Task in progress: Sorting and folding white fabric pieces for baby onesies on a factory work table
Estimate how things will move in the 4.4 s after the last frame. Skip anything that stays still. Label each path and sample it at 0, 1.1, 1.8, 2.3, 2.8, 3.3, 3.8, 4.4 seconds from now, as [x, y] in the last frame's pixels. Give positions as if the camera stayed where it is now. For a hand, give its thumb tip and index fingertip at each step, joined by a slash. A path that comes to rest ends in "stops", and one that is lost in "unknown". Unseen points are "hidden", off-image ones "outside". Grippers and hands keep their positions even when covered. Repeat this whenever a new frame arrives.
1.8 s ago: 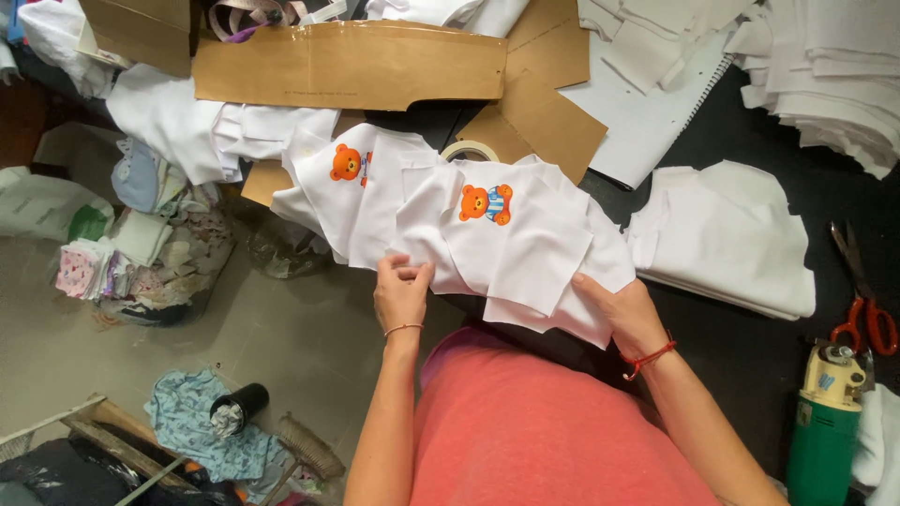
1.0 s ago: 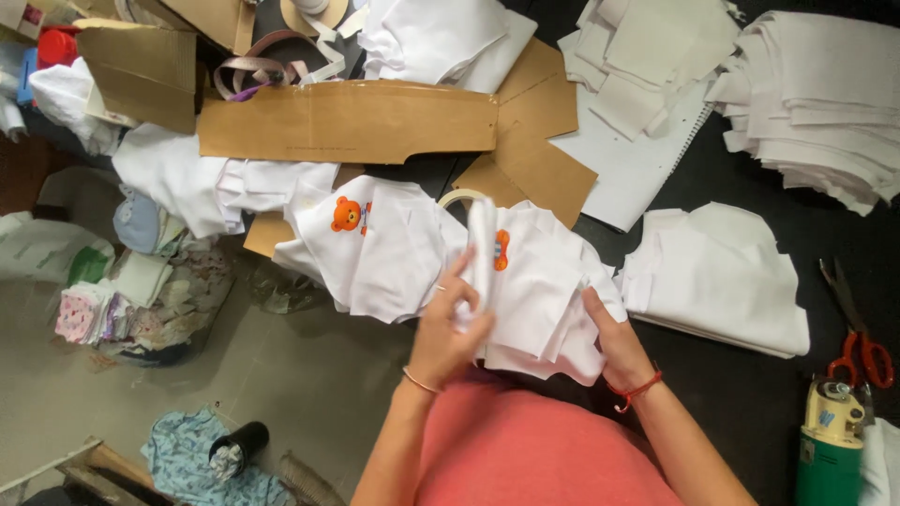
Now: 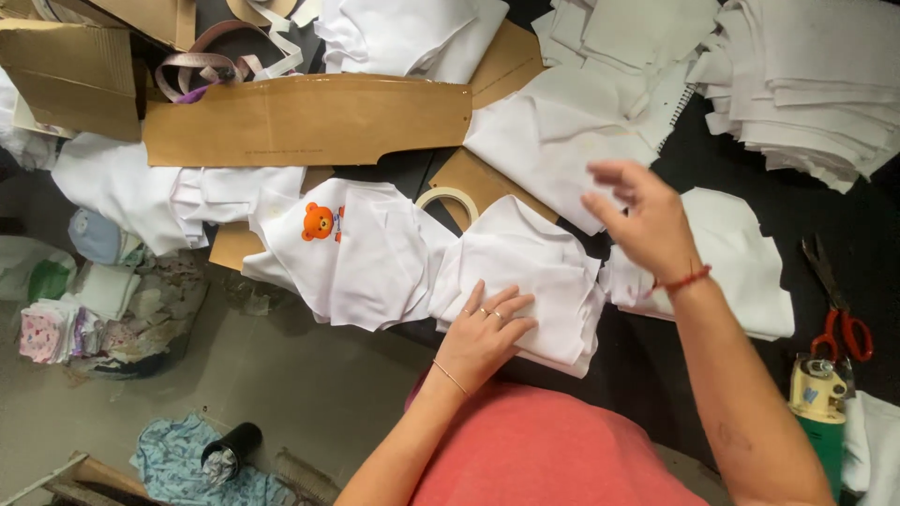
white onesie fabric with orange bear print: [523, 278] [578, 315] [542, 307] [536, 306] [532, 301] [513, 297] [475, 280] [458, 289]
left hand: [512, 348]/[531, 323] [572, 364]/[556, 355] [431, 298]/[412, 290] [487, 263]/[478, 247] [498, 271]/[503, 272] [509, 317]/[508, 295] [447, 303]/[417, 267] [458, 313]/[422, 262]
right hand: [582, 198]/[590, 170] [592, 320]/[586, 312] [594, 318]/[590, 306] [589, 318]/[586, 306] [588, 317]/[590, 306] [571, 314]/[591, 273] [532, 300]/[546, 275] [507, 289]/[520, 277]

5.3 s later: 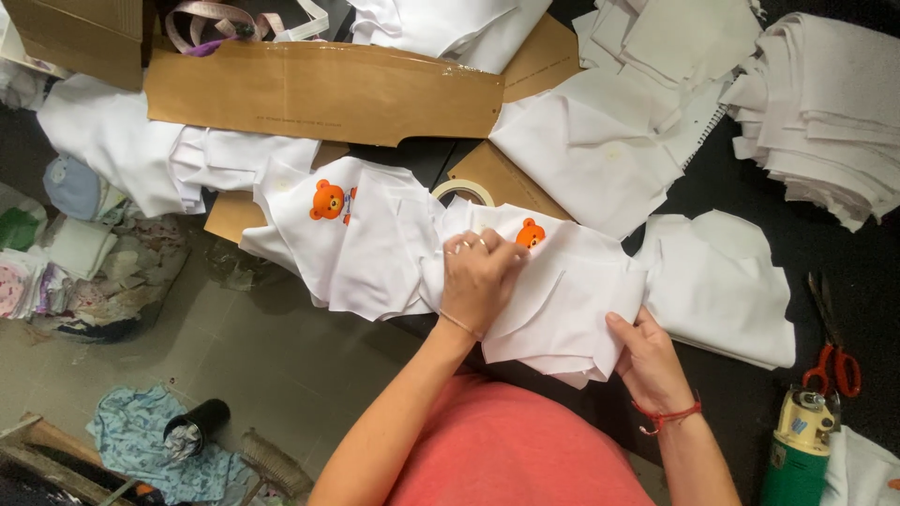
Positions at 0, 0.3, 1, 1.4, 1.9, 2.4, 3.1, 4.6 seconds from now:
white onesie fabric with striped-shirt bear print: [588, 148] [588, 148] [588, 148] [588, 148] [588, 148] [588, 148] [563, 278] hidden
white onesie fabric with orange bear print: [548, 292] [541, 286] [492, 280] [492, 269] [574, 278] [556, 283] hidden hidden
stack of folded white onesie pieces: [717, 287] [717, 287] [717, 287] [717, 287] [717, 287] [717, 287] [717, 287] [620, 300]
left hand: [524, 256]/[522, 257] [532, 295]/[532, 303] [435, 283]/[435, 283] [480, 320]/[528, 308] [524, 217]/[547, 206] [523, 241]/[527, 246] [530, 315]/[555, 312] [629, 351]/[654, 306]
right hand: [612, 317]/[608, 304] [606, 310]/[605, 294] [553, 303]/[562, 302] [505, 366]/[510, 383] [606, 332]/[614, 303] [635, 314]/[605, 292] [604, 351]/[587, 315] [712, 400]/[723, 322]

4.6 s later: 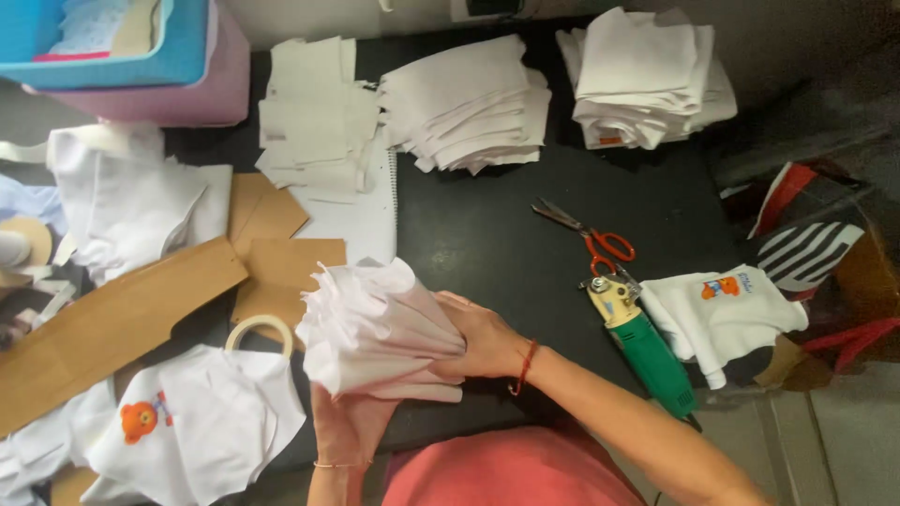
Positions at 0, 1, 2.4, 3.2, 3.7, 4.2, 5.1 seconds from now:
stack of folded white onesie pieces: [380, 332] [682, 199] stops
folded white fabric bundle with bear and blue lettering: [720, 316] [720, 316] [727, 309] [723, 308] [733, 308] [862, 305] [719, 287]
left hand: [314, 384]/[363, 329] [684, 279]/[684, 257] [728, 314]/[688, 261] [732, 301]/[688, 304] [736, 296]/[680, 300] outside/[845, 276] [707, 331]/[717, 294]
right hand: [436, 365]/[417, 305] [746, 230]/[752, 194] [777, 344]/[787, 331] [752, 335]/[756, 347] [751, 337]/[757, 346] [872, 322]/[827, 304] [783, 318]/[822, 305]

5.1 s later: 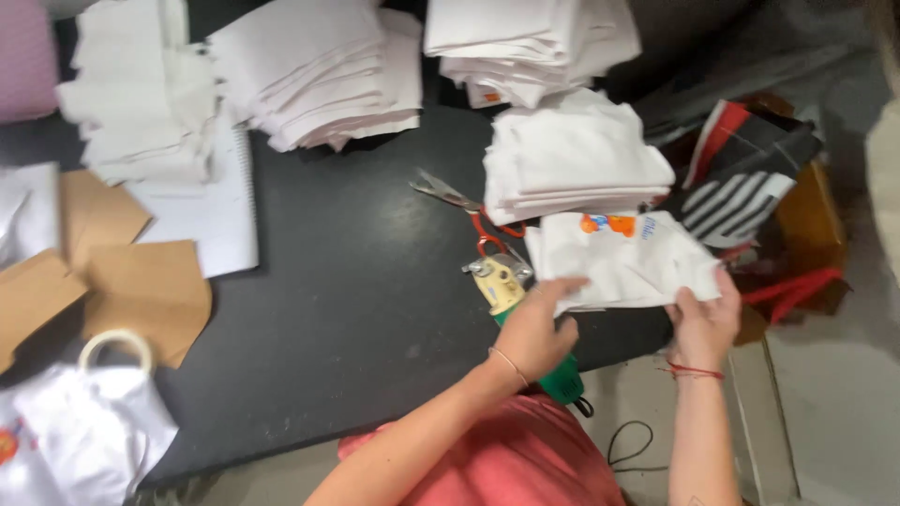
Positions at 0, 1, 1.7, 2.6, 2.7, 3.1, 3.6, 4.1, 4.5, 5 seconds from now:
folded white fabric bundle with bear and blue lettering: [619, 259] hidden hidden [586, 265] stops
small bundle of plain white folded pieces: [499, 25] [499, 25] [499, 25] [499, 25] [499, 25] outside [512, 7] [587, 34] [634, 62] outside
left hand: [569, 326]/[582, 282] outside outside [86, 408]/[78, 384] [130, 390]/[126, 364] [329, 288]/[340, 278] [461, 11]/[468, 30] [542, 64]/[541, 33] [473, 39]/[455, 18] [497, 45]/[488, 18]
right hand: [682, 289]/[723, 273] [162, 459]/[157, 436] [90, 465]/[124, 441] [300, 309]/[303, 290] [340, 240]/[347, 211] [425, 7]/outside [519, 3]/outside [635, 8]/outside [644, 74]/[671, 78] outside

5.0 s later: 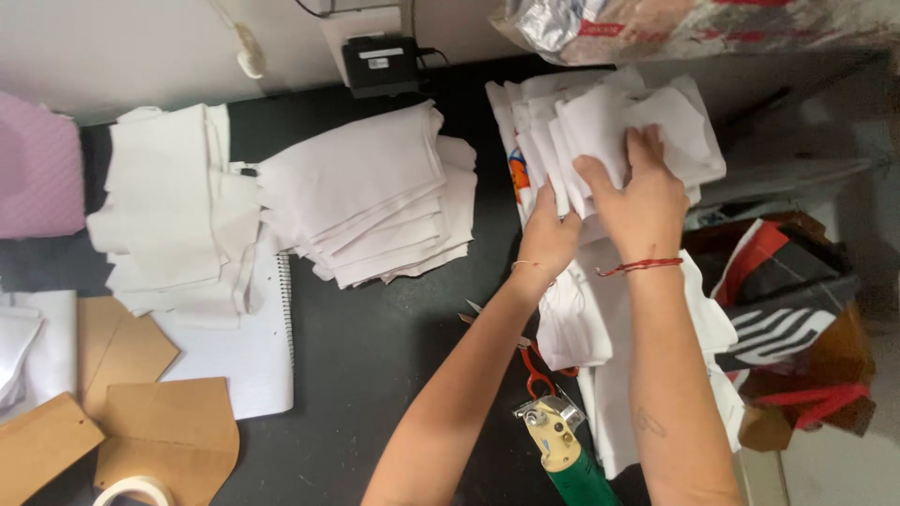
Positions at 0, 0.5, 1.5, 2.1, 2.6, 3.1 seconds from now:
folded white fabric bundle with bear and blue lettering: [626, 415] [664, 412] [794, 457] [770, 136] [648, 148] [620, 153]
small bundle of plain white folded pieces: [633, 138] [599, 144] stops
left hand: [573, 207]/[560, 171] [587, 399]/[601, 386] outside/[766, 449] [709, 150]/[655, 124] [572, 192]/[516, 150] [321, 505]/[313, 469]
right hand: [583, 161]/[629, 130] [741, 395]/[766, 390] [866, 504]/[834, 456] [821, 169]/outside [713, 192]/[763, 173] [468, 460]/[493, 433]

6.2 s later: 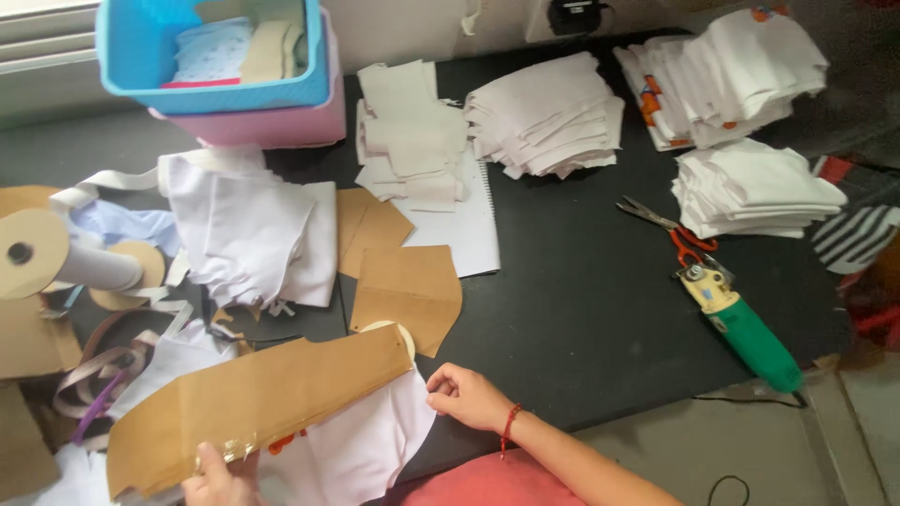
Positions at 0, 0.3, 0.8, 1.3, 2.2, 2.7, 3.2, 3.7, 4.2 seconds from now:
folded white fabric bundle with bear and blue lettering: [752, 63] [752, 63] [752, 63] [752, 63] outside outside outside [757, 169] [757, 169]
long brown cardboard pattern: [260, 405] [280, 384] [183, 261] [158, 284] [158, 284] hidden hidden hidden hidden
small white fabric piece: hidden hidden hidden hidden [754, 51] [769, 33] [729, 32] [722, 57] [709, 60]
left hand: [205, 446]/[212, 438] [203, 437]/[199, 443] [140, 335]/[165, 337] [283, 321]/[267, 306] [657, 211]/[650, 201] [774, 62]/[782, 57] [728, 53]/[716, 47] [713, 62]/[691, 63] [677, 77]/[665, 76]
right hand: [430, 402]/[430, 395] [431, 400]/[429, 394] [426, 410]/[424, 395] [583, 229]/[579, 218] outside outside outside [811, 88]/[807, 100] [759, 39]/[762, 40]

